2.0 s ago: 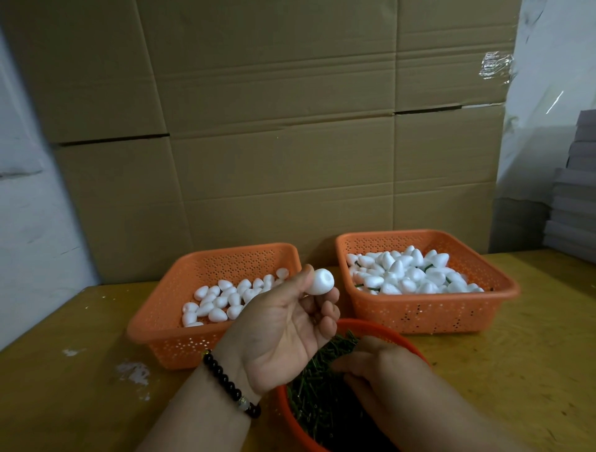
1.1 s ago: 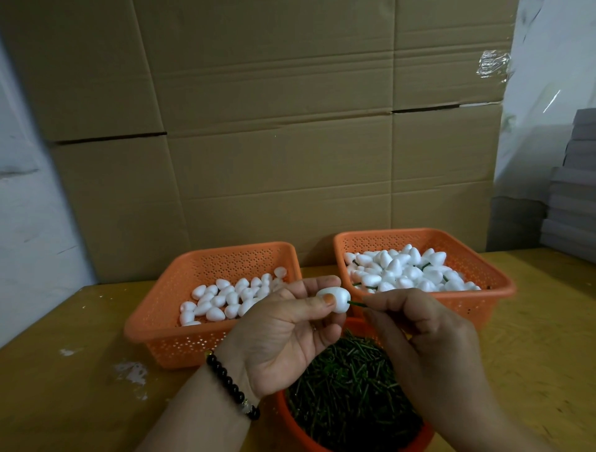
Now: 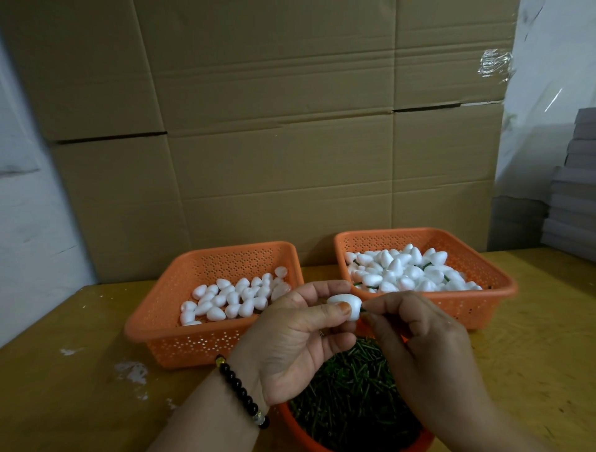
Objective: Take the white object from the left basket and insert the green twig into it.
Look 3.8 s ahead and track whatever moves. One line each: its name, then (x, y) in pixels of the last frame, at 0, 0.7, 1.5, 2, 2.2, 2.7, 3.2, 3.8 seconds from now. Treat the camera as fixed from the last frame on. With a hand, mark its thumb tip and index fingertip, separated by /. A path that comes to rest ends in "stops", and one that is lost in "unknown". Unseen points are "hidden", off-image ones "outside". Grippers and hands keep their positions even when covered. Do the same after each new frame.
white foam bud: (346, 307) (346, 305) (343, 303) (338, 300) (338, 299) (338, 300) (334, 288) (330, 282)
green twig: (364, 311) (364, 310) (366, 307) (363, 305) (361, 304) (361, 305) (342, 285) (340, 269)
left hand: (352, 315)/(358, 291) (353, 310)/(354, 296) (349, 309)/(350, 294) (344, 304)/(346, 291) (343, 305)/(344, 289) (345, 307)/(346, 291) (331, 295)/(344, 276) (331, 291)/(338, 277)
right hand: (368, 319)/(362, 310) (368, 317)/(362, 307) (361, 319)/(362, 300) (366, 316)/(363, 305) (367, 315)/(363, 302) (365, 314)/(363, 305) (361, 333)/(366, 316) (334, 387)/(329, 363)

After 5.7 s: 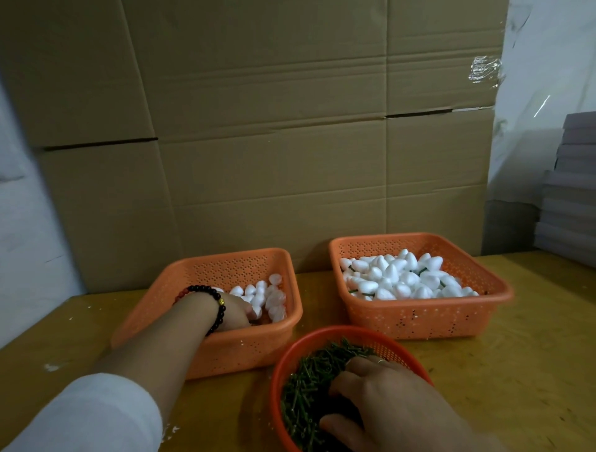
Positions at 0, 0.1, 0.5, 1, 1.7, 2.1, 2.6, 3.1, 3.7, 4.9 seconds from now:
white foam bud: hidden hidden hidden (255, 307) (208, 277) (224, 269) (301, 315) (305, 326) (311, 326) (324, 336)
green twig: hidden hidden hidden hidden hidden hidden hidden hidden (344, 323) (344, 336)
right hand: (314, 418)/(320, 378) (313, 417)/(319, 377) (319, 414)/(314, 389) (318, 410)/(314, 390) (316, 423)/(311, 396) (333, 427)/(312, 413) (335, 408)/(337, 400) (360, 327)/(349, 322) (355, 331)/(352, 318) (352, 341)/(345, 336)

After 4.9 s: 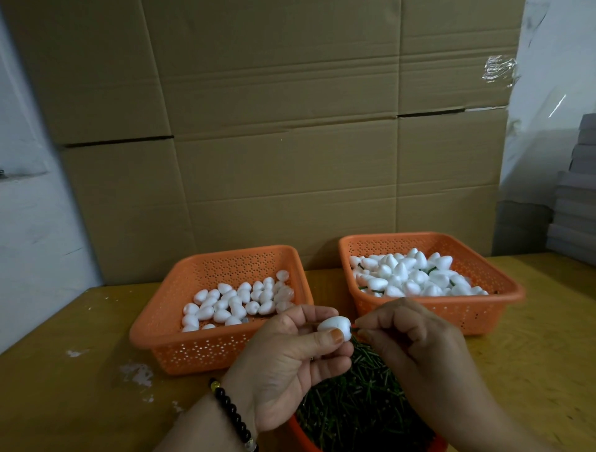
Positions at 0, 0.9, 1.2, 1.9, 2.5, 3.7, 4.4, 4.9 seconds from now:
white foam bud: (335, 328) (337, 331) (337, 327) (331, 324) (338, 325) (340, 324) (341, 318) (334, 313)
left hand: (347, 347)/(345, 319) (349, 351)/(346, 321) (350, 348)/(347, 318) (344, 344)/(333, 313) (351, 345)/(342, 313) (352, 353)/(344, 315) (349, 334)/(345, 288) (342, 331)/(341, 299)
right hand: (363, 334)/(357, 328) (357, 335)/(357, 334) (359, 333)/(358, 332) (362, 334)/(359, 326) (364, 332)/(358, 329) (353, 344)/(353, 312) (370, 329)/(354, 308) (350, 348)/(357, 315)

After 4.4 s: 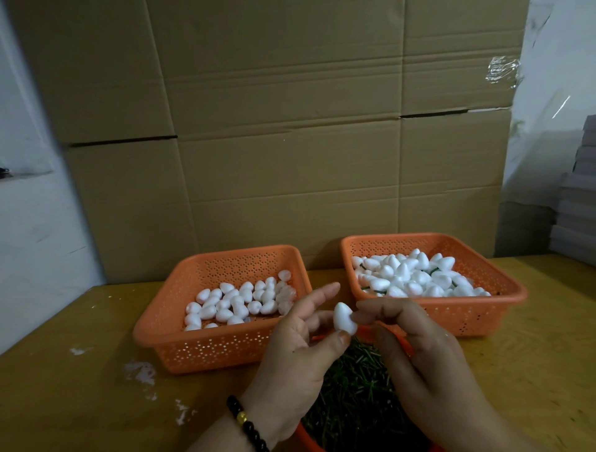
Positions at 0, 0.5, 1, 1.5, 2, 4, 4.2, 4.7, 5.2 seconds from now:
white foam bud: (344, 319) (337, 314) (341, 315) (338, 311) (373, 281) hidden hidden hidden hidden
white foam bud: hidden hidden hidden hidden hidden hidden (262, 291) (302, 293) (299, 291)
left hand: (351, 334)/(348, 289) (345, 331)/(344, 300) (346, 330)/(348, 303) (348, 326)/(340, 301) (374, 283)/(374, 274) (264, 310)/(266, 305) (262, 300)/(270, 288) (309, 312)/(305, 281) (298, 293)/(310, 272)
right hand: (373, 330)/(357, 308) (353, 348)/(360, 315) (360, 338)/(362, 331) (356, 350)/(365, 321) (340, 446)/(355, 423) (270, 433)/(266, 399) (340, 398)/(335, 375) (360, 385)/(377, 393) (355, 397)/(373, 399)

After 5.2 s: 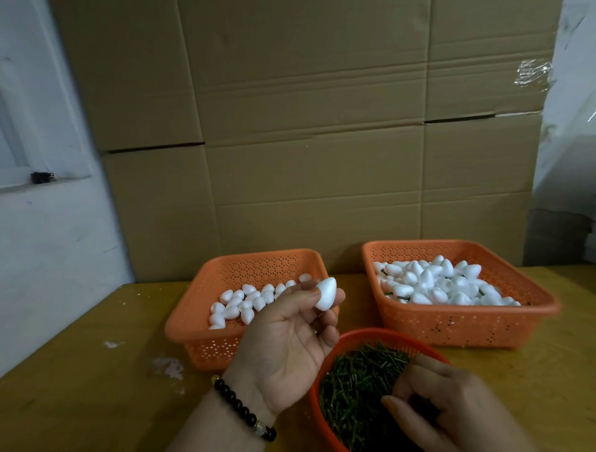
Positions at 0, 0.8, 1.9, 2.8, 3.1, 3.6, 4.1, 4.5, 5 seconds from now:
white foam bud: (326, 294) (326, 299) (342, 301) (346, 306) (339, 303) (334, 292) (328, 294) (331, 299) (342, 309)
left hand: (326, 295)/(336, 276) (333, 302)/(339, 286) (346, 313)/(353, 291) (359, 324)/(359, 282) (348, 319)/(356, 282) (332, 294)/(349, 280) (325, 291)/(348, 285) (329, 294)/(350, 294) (345, 312)/(357, 301)
right hand: (382, 400)/(400, 404) (381, 406)/(399, 410) (380, 408)/(400, 411) (380, 410)/(398, 414) (379, 410)/(398, 414) (379, 415)/(399, 418) (367, 434)/(344, 368) (372, 402)/(354, 386) (384, 382)/(372, 365)

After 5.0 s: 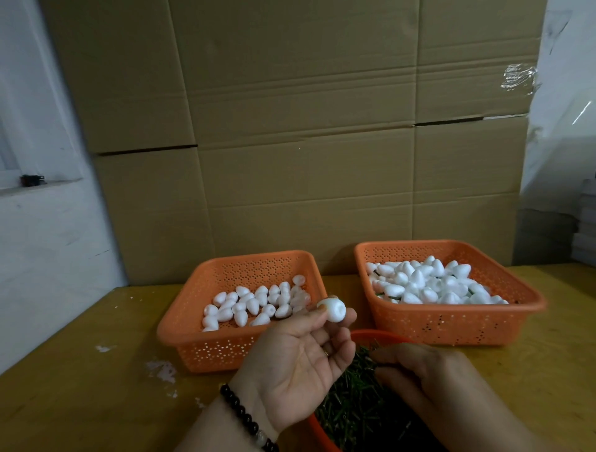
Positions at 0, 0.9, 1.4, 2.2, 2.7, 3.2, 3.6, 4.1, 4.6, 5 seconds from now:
white foam bud: (332, 309) (341, 317) (353, 321) (360, 328) (367, 334) (370, 335) (368, 333) (368, 334) stops
green twig: hidden hidden (388, 332) (383, 338) (385, 345) (387, 344) (388, 341) (389, 341) stops
left hand: (335, 312)/(347, 301) (350, 326)/(357, 303) (362, 335)/(365, 316) (369, 341)/(373, 318) (379, 351)/(381, 328) (385, 355)/(389, 332) (381, 350)/(384, 327) (382, 352)/(382, 325) stops
right hand: (374, 380)/(363, 364) (387, 356)/(394, 337) (396, 343)/(386, 311) (385, 357)/(390, 339) (385, 360)/(391, 359) (385, 357)/(391, 351) (386, 355)/(392, 345) (386, 355)/(394, 351) (392, 354)/(392, 354) (391, 349)/(391, 351)

